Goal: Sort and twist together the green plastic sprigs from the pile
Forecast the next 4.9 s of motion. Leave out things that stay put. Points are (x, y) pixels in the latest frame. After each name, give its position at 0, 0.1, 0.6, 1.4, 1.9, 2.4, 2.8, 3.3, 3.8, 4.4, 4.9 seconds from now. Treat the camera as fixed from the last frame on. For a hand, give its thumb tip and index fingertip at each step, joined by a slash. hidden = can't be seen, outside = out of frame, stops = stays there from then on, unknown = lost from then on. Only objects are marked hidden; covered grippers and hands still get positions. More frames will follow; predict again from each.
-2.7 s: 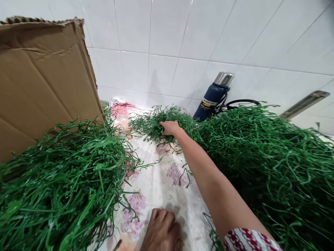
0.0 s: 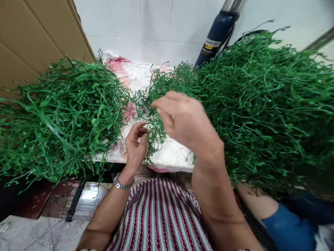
small bunch of green plastic sprigs: (152, 139) (148, 147) (144, 171) (141, 170) (137, 172) (151, 149) (151, 148) (150, 151) (160, 140) (164, 146) (161, 148)
left hand: (147, 134)/(147, 122) (144, 138)/(143, 128) (147, 155)/(147, 146) (151, 150)/(153, 153) (146, 153)/(148, 156) (149, 152)/(152, 157) (145, 154)/(152, 154) (145, 157)/(150, 157) (157, 142)/(158, 143) (160, 144)/(162, 144) (160, 142)/(157, 143)
right hand: (163, 111)/(154, 108) (160, 127)/(151, 126) (161, 132)/(151, 126) (160, 143)/(150, 138) (158, 140)/(155, 138) (157, 144)/(155, 145) (155, 142)/(152, 137) (152, 137)/(150, 139) (164, 134)/(161, 134) (162, 142)/(165, 139) (165, 142)/(166, 139)

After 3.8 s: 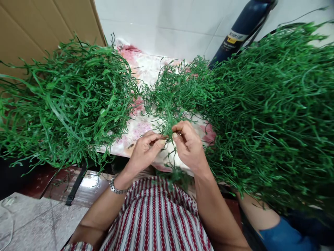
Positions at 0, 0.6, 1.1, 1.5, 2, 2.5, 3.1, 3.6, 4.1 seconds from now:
small bunch of green plastic sprigs: (170, 139) (173, 146) (170, 148) (169, 143) (165, 146) (167, 146) (167, 145) (158, 158) (163, 159)
left hand: (165, 141)/(166, 142) (169, 143)/(171, 144) (169, 141)/(166, 142) (167, 138)/(163, 138) (159, 133)/(158, 136) (161, 142)/(162, 145) (163, 141)/(164, 145) (164, 137)/(162, 136) (168, 144)/(166, 144)
right hand: (174, 133)/(171, 132) (171, 141)/(175, 138) (175, 142)/(176, 139) (166, 151)/(168, 144) (186, 140)/(184, 140) (173, 142)/(172, 140) (164, 147)/(165, 152) (180, 153)/(174, 149) (169, 146)/(165, 138)

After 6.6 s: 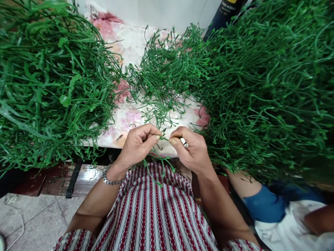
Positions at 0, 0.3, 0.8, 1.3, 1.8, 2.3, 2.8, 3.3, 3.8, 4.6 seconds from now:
small bunch of green plastic sprigs: (159, 155) (161, 153) (152, 173) (145, 161) (161, 149) (158, 151) (160, 151) (164, 153) (166, 149) (164, 156)
left hand: (160, 136)/(160, 138) (163, 137)/(162, 141) (166, 165)/(164, 172) (162, 140)/(163, 142) (162, 137)/(157, 129) (161, 139)/(160, 141) (163, 138)/(160, 140) (163, 142)/(164, 142) (160, 143)/(160, 147) (163, 148)/(157, 154)
right hand: (168, 139)/(168, 139) (161, 142)/(162, 139) (169, 170)/(176, 171) (202, 147)/(195, 154) (164, 142)/(160, 132) (168, 141)/(164, 133) (165, 146)/(164, 140) (163, 146)/(162, 142) (165, 144)/(164, 144) (166, 149)/(165, 149)

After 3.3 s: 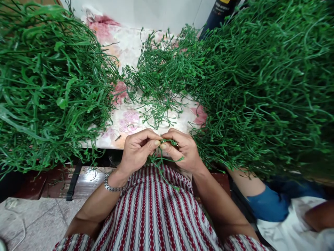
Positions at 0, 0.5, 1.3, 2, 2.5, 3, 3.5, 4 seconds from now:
small bunch of green plastic sprigs: (162, 152) (164, 148) (162, 155) (156, 163) (142, 177) (159, 150) (162, 148) (158, 149)
left hand: (160, 141)/(162, 141) (158, 143)/(157, 146) (161, 147)/(155, 153) (164, 153)/(149, 161) (156, 159)/(145, 168) (163, 130)/(157, 140) (164, 133)/(160, 137) (158, 126)/(157, 132)
right hand: (161, 145)/(160, 141) (163, 143)/(162, 143) (164, 148)/(163, 149) (162, 155)/(168, 159) (173, 175)/(178, 181) (176, 130)/(171, 133) (159, 141)/(160, 137) (157, 141)/(159, 141)

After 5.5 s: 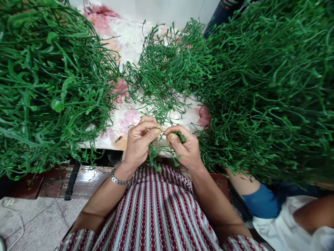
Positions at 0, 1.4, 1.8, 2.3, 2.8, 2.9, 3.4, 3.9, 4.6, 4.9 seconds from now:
small bunch of green plastic sprigs: (159, 150) (152, 143) (157, 144) (160, 141) (162, 144) (162, 145) (159, 158) (146, 154) (160, 143) (165, 144)
left hand: (161, 130)/(161, 129) (152, 111)/(149, 119) (165, 114)/(163, 117) (163, 140)/(164, 136) (163, 141)/(163, 143) (165, 144)/(163, 147) (163, 155)/(157, 157) (155, 142)/(154, 141) (161, 138)/(166, 140) (161, 141)/(163, 146)
right hand: (170, 134)/(167, 134) (210, 124)/(199, 128) (161, 143)/(159, 137) (165, 140)/(164, 139) (166, 143)/(168, 144) (165, 146)/(167, 147) (164, 156)/(169, 159) (171, 137)/(170, 141) (160, 142)/(165, 148) (163, 144)/(170, 150)

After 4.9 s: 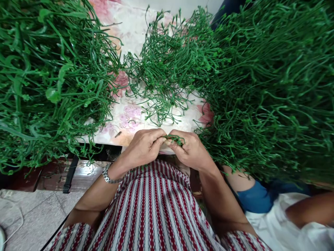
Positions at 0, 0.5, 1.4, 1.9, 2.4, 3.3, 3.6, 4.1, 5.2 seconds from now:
small bunch of green plastic sprigs: (167, 141) (165, 150) (156, 136) (156, 135) (157, 139) (155, 155) (154, 156) (154, 155) (158, 143)
left hand: (163, 138)/(164, 142) (169, 143)/(164, 149) (162, 121)/(158, 119) (158, 122)/(159, 122) (160, 133)/(154, 136) (160, 153)/(153, 155) (161, 151)/(151, 152) (164, 154)/(149, 158) (161, 129)/(163, 126)
right hand: (165, 141)/(173, 147) (170, 146)/(169, 150) (153, 135)/(154, 126) (157, 134)/(156, 129) (161, 136)/(159, 133) (161, 157)/(168, 158) (162, 155)/(168, 156) (160, 158)/(169, 160) (159, 134)/(158, 132)

